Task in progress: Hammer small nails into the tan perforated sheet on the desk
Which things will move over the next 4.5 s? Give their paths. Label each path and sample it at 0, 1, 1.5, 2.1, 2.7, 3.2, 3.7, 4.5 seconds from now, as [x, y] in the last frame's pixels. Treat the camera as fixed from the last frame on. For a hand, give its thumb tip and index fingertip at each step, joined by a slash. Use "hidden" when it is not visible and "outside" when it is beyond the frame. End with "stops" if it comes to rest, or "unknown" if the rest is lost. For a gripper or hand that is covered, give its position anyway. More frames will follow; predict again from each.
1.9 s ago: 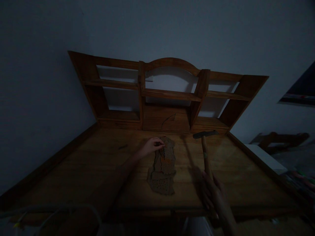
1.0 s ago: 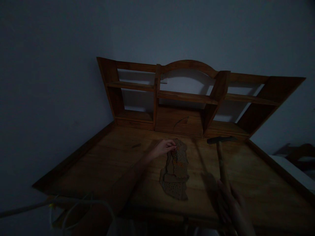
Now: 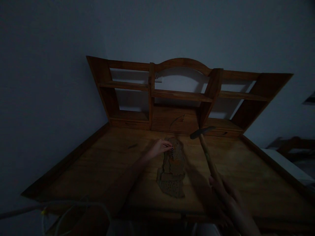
wooden-handled hammer: [209, 158] [193, 156] [200, 154] [186, 164] [199, 158] [200, 159] [200, 160] [189, 162]
right hand: [213, 180]/[213, 177] [199, 176]/[201, 169] [207, 173]/[209, 168] [191, 181]/[189, 180] [200, 172]/[198, 171] [201, 171]/[197, 171] [202, 173]/[201, 170] [194, 184]/[196, 178]

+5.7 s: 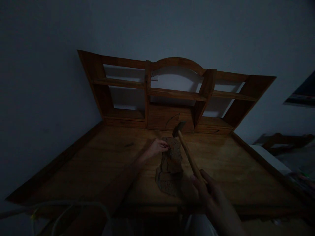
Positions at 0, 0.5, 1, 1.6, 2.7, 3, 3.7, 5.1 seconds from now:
wooden-handled hammer: [189, 155] [192, 156] [192, 155] [187, 161] [210, 158] [208, 156] [208, 157] [206, 158]
left hand: [169, 149]/[169, 148] [169, 149]/[170, 148] [169, 149]/[170, 148] [169, 149]/[170, 148] [167, 142]/[170, 141] [166, 145]/[168, 144] [169, 144]/[170, 143] [172, 150]/[174, 149]
right hand: [194, 178]/[197, 172] [198, 179]/[201, 173] [198, 180]/[200, 173] [193, 181]/[195, 175] [211, 172]/[209, 171] stops

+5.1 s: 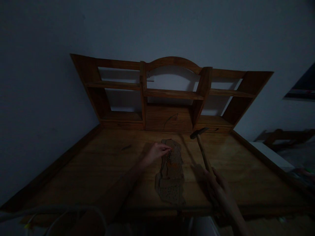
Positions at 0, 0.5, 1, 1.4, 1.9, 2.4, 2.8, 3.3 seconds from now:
left hand: [170, 151]/[171, 150] [170, 150]/[171, 149] [171, 149]/[174, 146] [169, 150]/[177, 151] [170, 151]/[176, 151] [165, 154]/[177, 150] [164, 165]/[178, 157] [162, 156]/[173, 147]

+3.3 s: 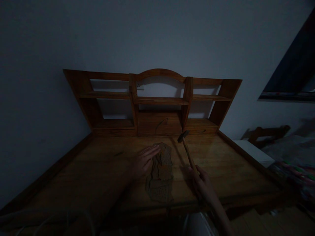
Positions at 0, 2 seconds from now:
left hand: [151, 159]/[161, 150] [123, 146]/[120, 151]

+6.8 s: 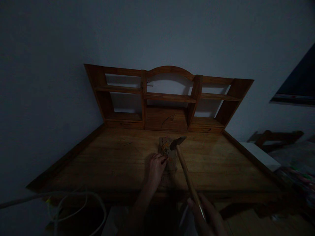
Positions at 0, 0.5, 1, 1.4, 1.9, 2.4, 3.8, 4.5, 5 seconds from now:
left hand: [166, 160]/[167, 162] [162, 158]/[168, 149] [163, 161]/[171, 150] [164, 160]/[171, 152] [164, 160]/[170, 149] [165, 162]/[171, 151] [165, 161]/[172, 155] [154, 153]/[157, 148] [125, 143]/[125, 145]

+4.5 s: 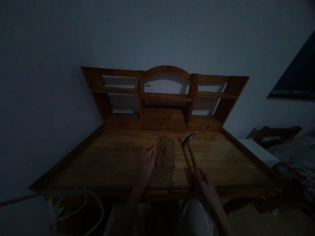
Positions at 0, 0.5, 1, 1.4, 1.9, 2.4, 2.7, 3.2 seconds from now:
small nail: hidden hidden [155, 149] [161, 157] [164, 155] stops
left hand: [151, 151]/[155, 146] [124, 143]/[124, 144] [152, 150]/[154, 149] [161, 157]/[160, 158] [164, 156]/[164, 159] stops

